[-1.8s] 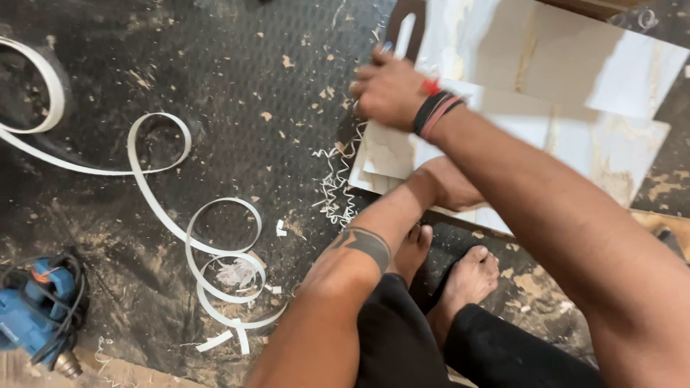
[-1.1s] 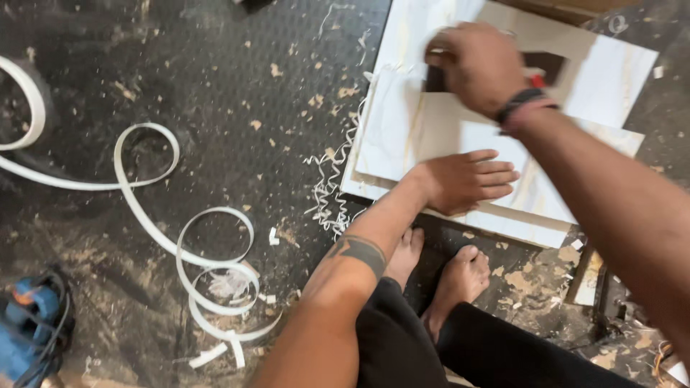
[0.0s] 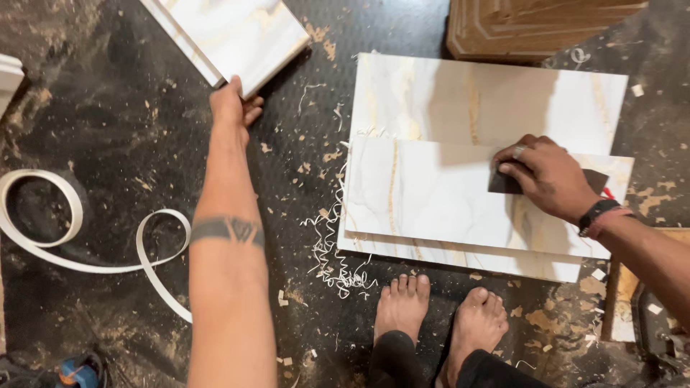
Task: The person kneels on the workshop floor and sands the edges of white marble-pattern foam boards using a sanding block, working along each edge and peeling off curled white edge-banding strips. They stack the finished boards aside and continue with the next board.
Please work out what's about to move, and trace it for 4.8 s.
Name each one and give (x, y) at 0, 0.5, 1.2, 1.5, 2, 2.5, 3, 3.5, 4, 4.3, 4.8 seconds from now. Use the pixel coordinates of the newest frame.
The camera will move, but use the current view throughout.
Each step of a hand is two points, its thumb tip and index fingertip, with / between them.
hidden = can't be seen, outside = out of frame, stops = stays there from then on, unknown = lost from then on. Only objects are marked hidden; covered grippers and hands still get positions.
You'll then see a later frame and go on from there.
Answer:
flat slotted metal blade: (511, 181) (488, 170) (565, 202) (592, 201) (613, 187) (577, 227) (544, 264) (514, 298) (538, 311) (561, 284) (554, 278)
white marble-pattern board with grey swirl: (235, 32) (348, 71) (447, 136) (477, 135) (480, 157) (471, 173) (463, 172) (477, 183) (462, 177) stops
left hand: (236, 70)/(249, 80) (338, 167)/(343, 165) (410, 188)/(410, 178) (366, 83)/(336, 49) (350, 160)/(336, 136) (366, 233)/(338, 189) (347, 215)/(336, 180) (465, 195)/(466, 148) (484, 166)/(468, 117) (501, 169)/(510, 124) (507, 173)/(517, 123)
right hand: (505, 168)/(499, 163) (484, 145)/(476, 150) (567, 174)/(569, 181) (582, 184)/(608, 186) (583, 188)/(614, 167) (575, 190)/(604, 167) (565, 196)/(598, 175) (587, 267)/(547, 269) (573, 280)/(563, 275) (590, 244)/(583, 241) (585, 241)/(582, 240)

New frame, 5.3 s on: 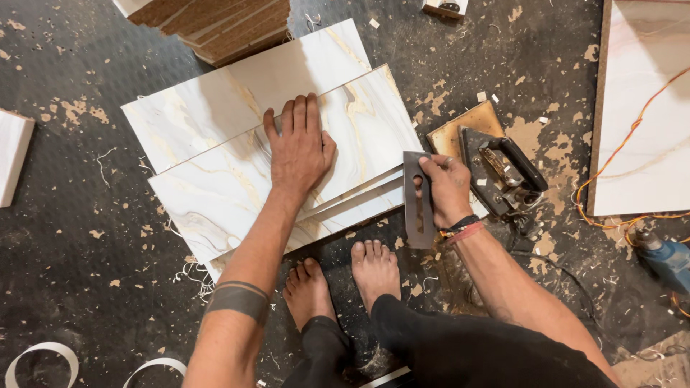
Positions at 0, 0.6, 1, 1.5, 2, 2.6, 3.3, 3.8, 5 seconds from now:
flat slotted metal blade: (418, 199) (443, 170) (442, 144) (419, 131) (419, 128) (408, 105) (418, 98) (424, 99) (411, 95)
left hand: (325, 135)/(310, 96) (329, 138)/(311, 94) (329, 138)/(311, 95) (329, 140)/(317, 97) (330, 140)/(320, 98) stops
right hand: (423, 160)/(425, 160) (429, 145)/(430, 143) (424, 122)/(424, 120) (414, 112)/(421, 112) (417, 108)/(421, 111) (406, 85)/(408, 79) (410, 74)/(411, 74) (412, 76)/(414, 76) (404, 76)/(404, 74)

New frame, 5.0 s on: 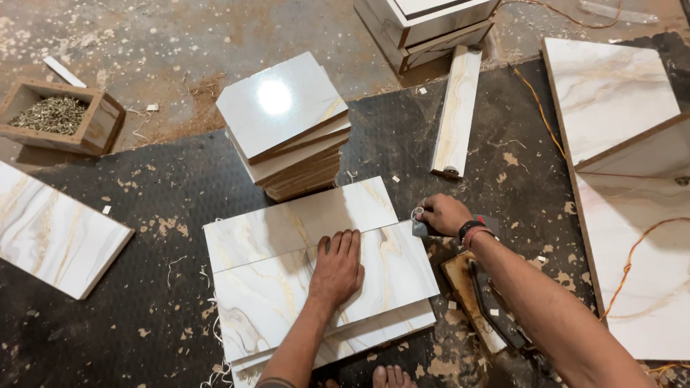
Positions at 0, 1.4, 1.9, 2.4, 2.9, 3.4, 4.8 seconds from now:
flat slotted metal blade: (425, 230) (404, 192) (366, 200) (305, 213) (297, 217) (280, 207) (296, 218)
white marble-pattern board with grey swirl: (323, 289) (330, 285) (335, 281) (346, 279) (347, 277) (347, 273) (345, 270)
left hand: (358, 264)/(354, 231) (380, 321)/(384, 284) (366, 323)/(367, 281) (365, 326)/(373, 292) (358, 326)/(359, 286) (360, 321)/(363, 284) (357, 318)/(366, 284)
right hand: (419, 215)/(419, 213) (380, 227)/(376, 227) (335, 235)/(337, 232) (275, 247)/(271, 249) (266, 247)/(264, 252) (255, 248)/(254, 254) (258, 252)/(258, 254)

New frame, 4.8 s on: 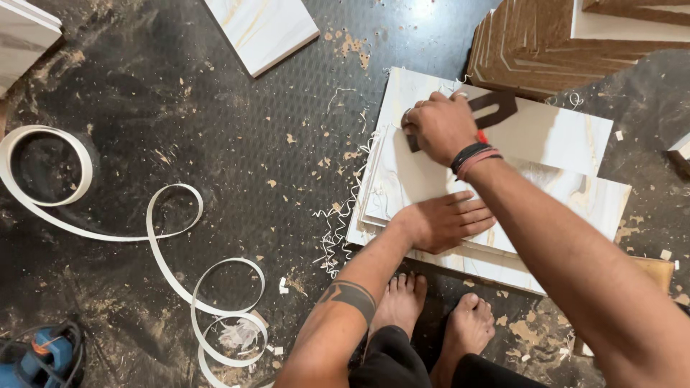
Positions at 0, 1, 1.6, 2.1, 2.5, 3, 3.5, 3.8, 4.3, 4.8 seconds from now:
flat slotted metal blade: (474, 113) (522, 191) (521, 197) (512, 189) (507, 187) stops
white marble-pattern board with gold veins: (262, 26) (262, 26) outside (277, 92) (279, 113) (282, 113) (288, 91) (289, 89) (290, 84) (276, 102)
left hand: (461, 242)/(492, 220) (439, 183)/(447, 170) (275, 106)/(266, 57) (300, 206)/(297, 184) (287, 166)/(243, 167) (289, 170)/(270, 176) (300, 149)/(275, 149) (317, 119)/(255, 112) (335, 120)/(268, 107) (316, 151)/(259, 114)
right hand: (413, 126)/(409, 128) (526, 173)/(523, 166) (526, 182)/(523, 176) (519, 171)/(518, 170) (513, 168)/(511, 167) (510, 164)/(508, 167) (508, 164)/(506, 164) (510, 166)/(506, 168) stops

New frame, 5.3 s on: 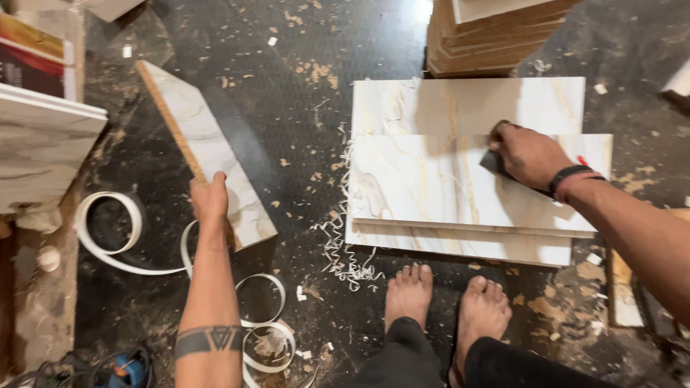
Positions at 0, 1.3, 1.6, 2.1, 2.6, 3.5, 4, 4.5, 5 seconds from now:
flat slotted metal blade: (494, 163) (583, 248) (578, 254) (563, 289) (550, 277) (600, 259) (604, 206) (645, 162) (625, 155)
white marble-pattern board with gold veins: (207, 154) (452, 164) (445, 173) (443, 178) (441, 175) (445, 177) (442, 176) (448, 179) (449, 180)
left hand: (222, 172)/(208, 174) (431, 181)/(429, 142) (460, 172)/(465, 123) (493, 167)/(484, 125) (493, 162)/(485, 126) (496, 164)/(490, 127) (497, 165)/(491, 127) stops
right hand: (497, 143)/(495, 142) (602, 215)/(583, 210) (594, 224)/(580, 214) (590, 258)/(583, 254) (575, 241)/(575, 239) (602, 232)/(606, 230) (599, 179)/(607, 192) (612, 126)/(620, 123) (611, 131)/(613, 127)

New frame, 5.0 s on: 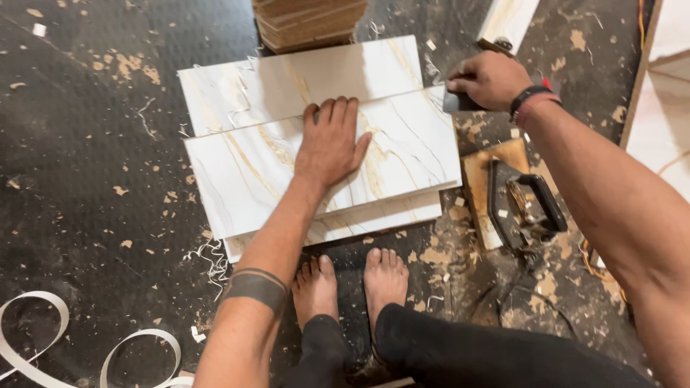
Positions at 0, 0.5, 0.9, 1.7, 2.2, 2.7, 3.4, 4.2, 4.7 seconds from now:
flat slotted metal blade: (464, 102) (496, 35) (471, 42) (458, 49) (310, 61) (336, 58) (215, 49) (185, 79) (198, 117)
white marble-pattern board with gold veins: (323, 162) (327, 162) (332, 162) (346, 154) (350, 155) (356, 153) (361, 143) (359, 149) (362, 149)
left hand: (369, 136)/(352, 103) (370, 136)/(353, 102) (372, 175)/(361, 129) (378, 197)/(391, 163) (374, 200)/(394, 175) (353, 205)/(354, 156) (361, 201)/(369, 158) (352, 197)/(368, 161) (357, 198)/(376, 169)
right hand: (449, 83)/(450, 79) (437, 79)/(443, 82) (410, 89)/(408, 89) (403, 81)/(398, 83) (277, 115)/(280, 112) (282, 105)/(285, 103) (221, 123)/(230, 122) (222, 158)/(228, 155) (233, 178)/(239, 174)

